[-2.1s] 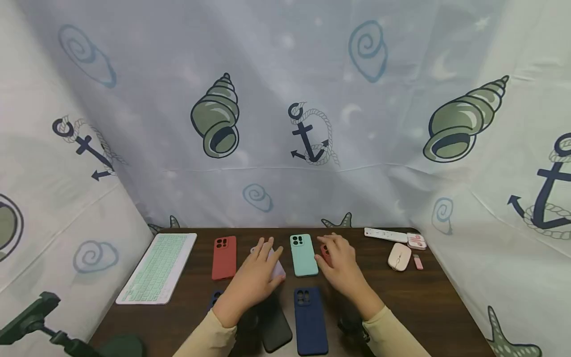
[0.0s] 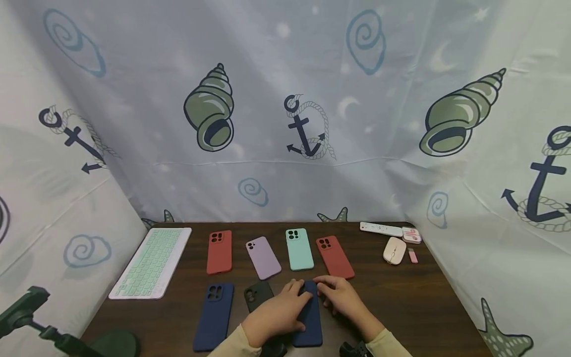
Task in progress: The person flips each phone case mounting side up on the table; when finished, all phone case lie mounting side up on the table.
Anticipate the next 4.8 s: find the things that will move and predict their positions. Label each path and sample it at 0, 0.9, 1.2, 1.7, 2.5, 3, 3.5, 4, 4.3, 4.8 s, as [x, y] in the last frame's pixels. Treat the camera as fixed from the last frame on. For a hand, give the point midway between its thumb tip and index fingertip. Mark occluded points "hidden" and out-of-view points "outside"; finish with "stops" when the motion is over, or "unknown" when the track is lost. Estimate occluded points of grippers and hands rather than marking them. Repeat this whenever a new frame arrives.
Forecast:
navy blue phone case: [309, 313] [309, 309] [310, 306] [311, 303] [304, 303] [303, 303] [308, 302] stops
left hand: [303, 311] [309, 301] [313, 295] [311, 294] [298, 289] [292, 286] [291, 294] [293, 294] [288, 285] [258, 279]
right hand: [309, 281] [309, 282] [310, 278] [307, 279] [307, 282] [306, 284] [309, 281] [311, 279] [303, 277] [270, 284]

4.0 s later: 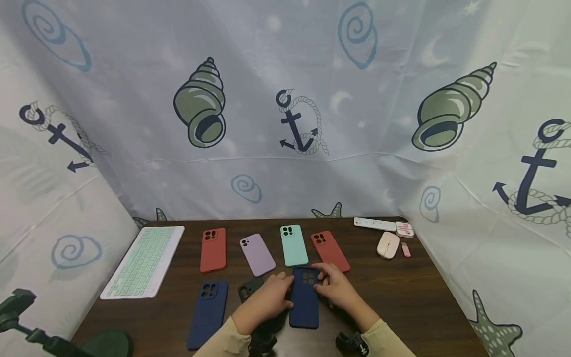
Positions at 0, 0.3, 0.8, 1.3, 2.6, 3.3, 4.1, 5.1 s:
left hand: [287, 290] [282, 282] [251, 276] [250, 288] [261, 289] [265, 288] [269, 285] [256, 278]
right hand: [305, 275] [298, 273] [264, 281] [261, 287] [265, 283] [265, 282] [266, 275] [255, 286]

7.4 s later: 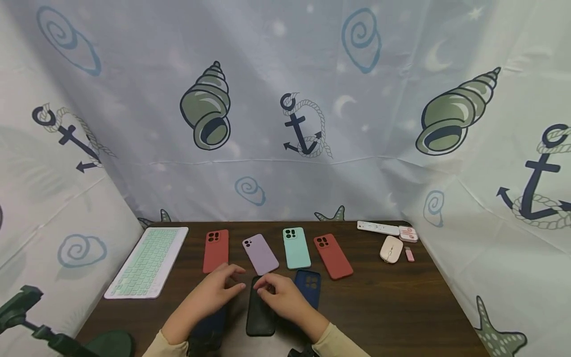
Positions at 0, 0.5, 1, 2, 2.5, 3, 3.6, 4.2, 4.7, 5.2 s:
left hand: [240, 279] [202, 282] [200, 290] [204, 294] [206, 292] [208, 292] [210, 289] [208, 284] [208, 280] [203, 286]
right hand: [248, 289] [226, 293] [224, 296] [223, 297] [223, 295] [222, 295] [218, 299] [222, 297] stops

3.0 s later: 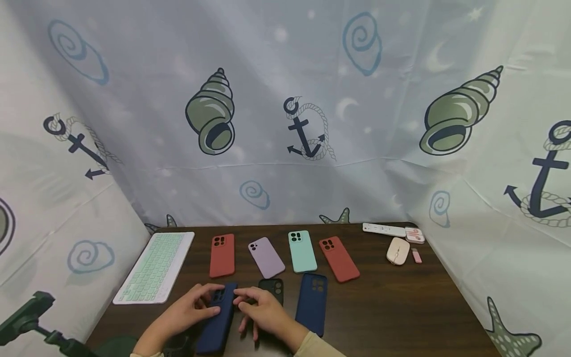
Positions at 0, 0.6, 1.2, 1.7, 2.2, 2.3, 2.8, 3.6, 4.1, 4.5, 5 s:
left hand: [215, 296] [216, 293] [215, 287] [214, 284] [209, 290] [209, 291] [209, 299] [213, 259] [214, 250] [216, 258] [217, 260]
right hand: [228, 299] [225, 303] [229, 301] [229, 304] [230, 303] [230, 303] [231, 301] [231, 269] [229, 258] [225, 264] [223, 266]

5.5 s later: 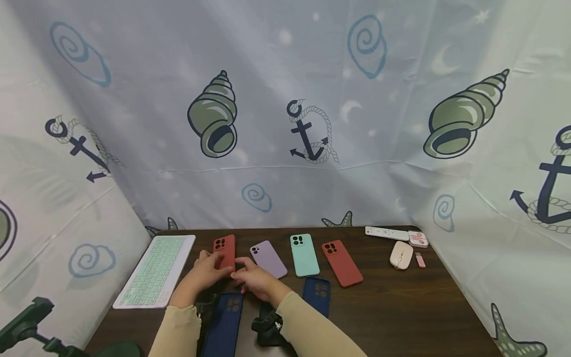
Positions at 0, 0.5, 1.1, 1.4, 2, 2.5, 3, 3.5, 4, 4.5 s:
left hand: [221, 260] [220, 258] [221, 257] [219, 256] [214, 253] [205, 260] [200, 267] [202, 268] [220, 249] [248, 246]
right hand: [226, 268] [224, 267] [225, 271] [224, 272] [223, 272] [223, 272] [223, 272] [223, 271] [233, 264] [269, 254]

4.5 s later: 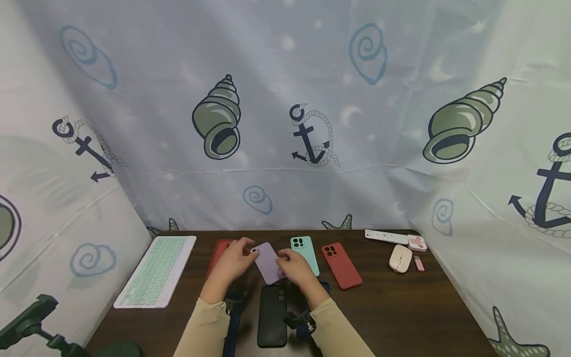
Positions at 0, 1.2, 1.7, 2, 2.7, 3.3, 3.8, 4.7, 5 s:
left hand: [249, 247] [258, 266] [259, 265] [258, 265] [265, 264] [270, 254] [271, 256] [260, 257] [255, 259]
right hand: [270, 255] [275, 265] [273, 267] [273, 264] [274, 257] [272, 255] [269, 264] stops

